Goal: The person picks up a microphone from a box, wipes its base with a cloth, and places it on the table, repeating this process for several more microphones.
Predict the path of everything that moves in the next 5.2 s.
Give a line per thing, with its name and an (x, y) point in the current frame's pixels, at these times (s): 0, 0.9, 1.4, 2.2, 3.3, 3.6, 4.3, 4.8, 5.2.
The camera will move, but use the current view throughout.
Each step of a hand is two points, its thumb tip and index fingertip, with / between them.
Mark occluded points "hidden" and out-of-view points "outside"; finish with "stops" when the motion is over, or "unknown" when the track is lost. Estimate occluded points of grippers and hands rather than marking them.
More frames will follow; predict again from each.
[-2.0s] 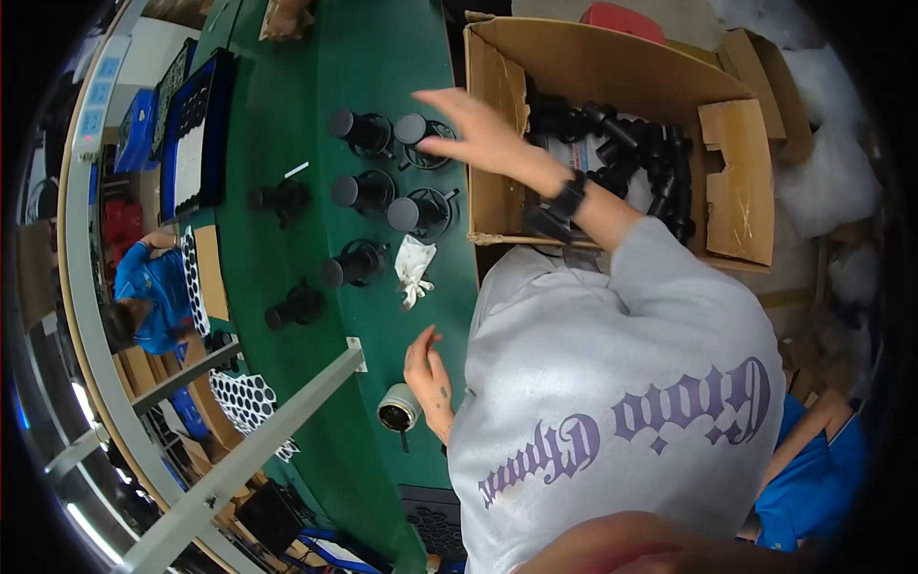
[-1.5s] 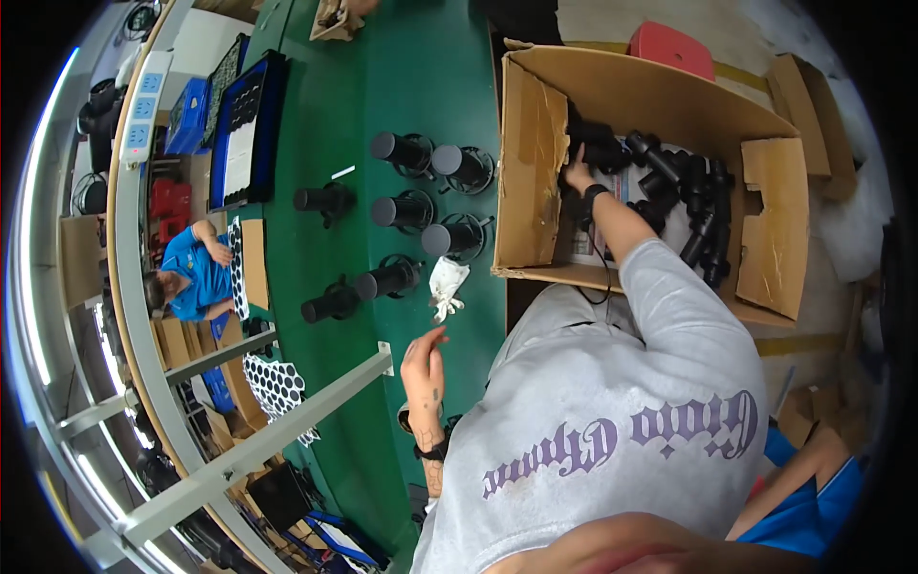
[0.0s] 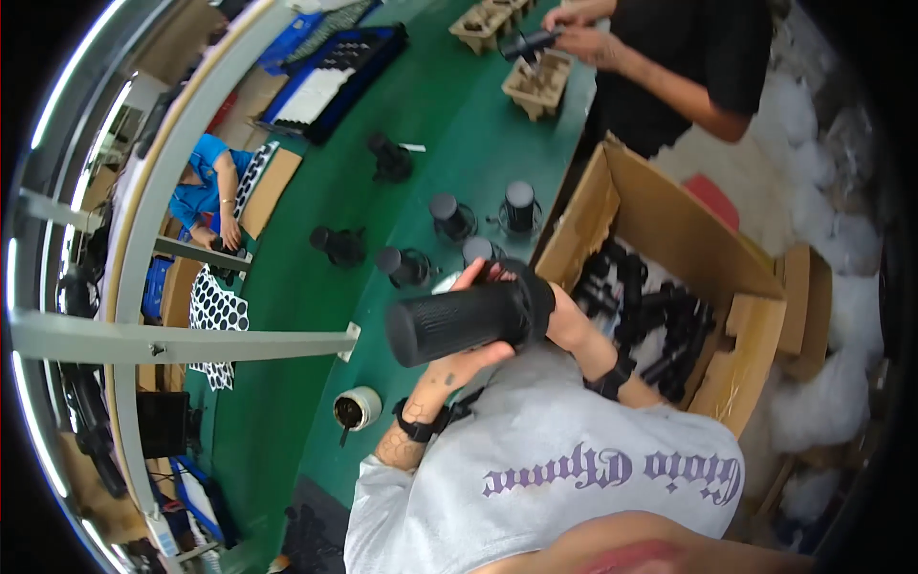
black microphone with ring mount: (473, 317) (480, 264) (440, 294) (464, 281) (446, 299) (445, 307) (441, 305) (437, 308) (412, 323)
left hand: (518, 348)/(481, 267) (448, 319)/(487, 320) (410, 349)/(510, 375) (431, 320)/(421, 314) (482, 373)/(514, 371) (481, 376)/(500, 388) (475, 384)/(443, 379) (482, 383)/(500, 382) (474, 392)/(480, 397)
right hand: (517, 319)/(507, 282) (476, 153)/(442, 166) (434, 192)/(383, 217) (464, 190)/(419, 203) (445, 177)/(404, 197) (441, 182)/(404, 195) (431, 174)/(404, 174) (413, 189)/(384, 196) (396, 198)/(365, 203)

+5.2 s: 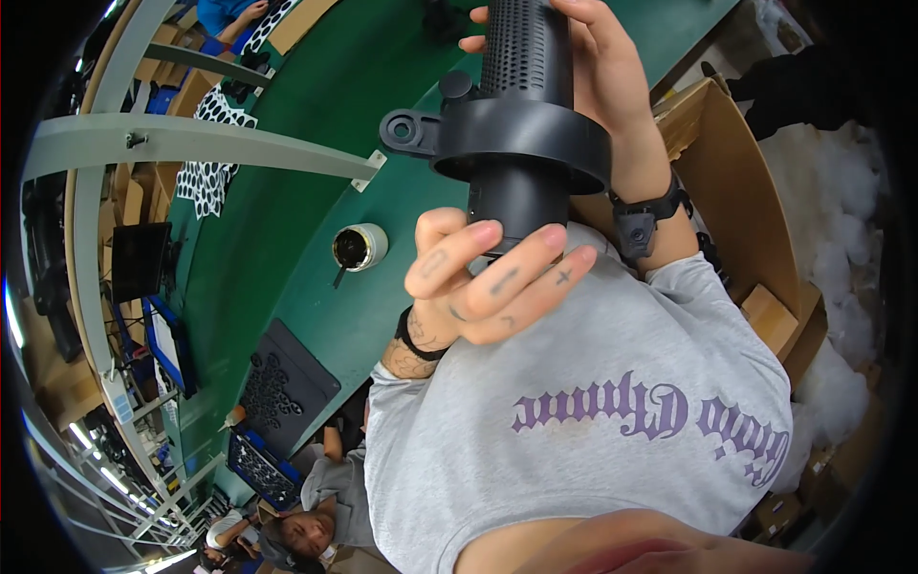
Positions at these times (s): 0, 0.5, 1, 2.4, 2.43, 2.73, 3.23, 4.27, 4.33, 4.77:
black microphone with ring mount: (522, 129) (508, 152) (514, 145) outside outside (594, 22) outside outside (586, 7) (588, 1)
left hand: (568, 243)/(583, 250) (565, 231)/(530, 256) (581, 269)/(597, 271) (421, 144)/(409, 133) (425, 144)/(414, 132) (436, 149)/(425, 136) (434, 151)/(423, 137) stops
right hand: outside (570, 28)/(499, 6) (540, 5)/(468, 22) outside outside (607, 27)/(601, 9) outside outside (598, 10)/outside outside

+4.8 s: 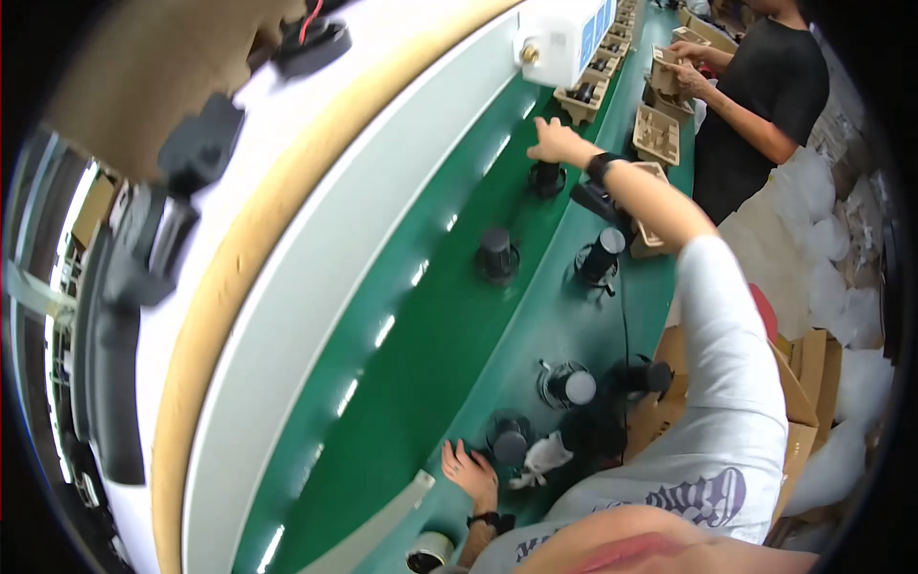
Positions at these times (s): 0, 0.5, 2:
black microphone with ring mount: (546, 175) hidden outside
black microphone with ring mount: (496, 254) (496, 254) outside
left hand: (474, 453)/(460, 442) (475, 459)/(461, 448) outside
right hand: (529, 152)/(538, 123) (520, 186)/(485, 165) (656, 466)/(572, 447)

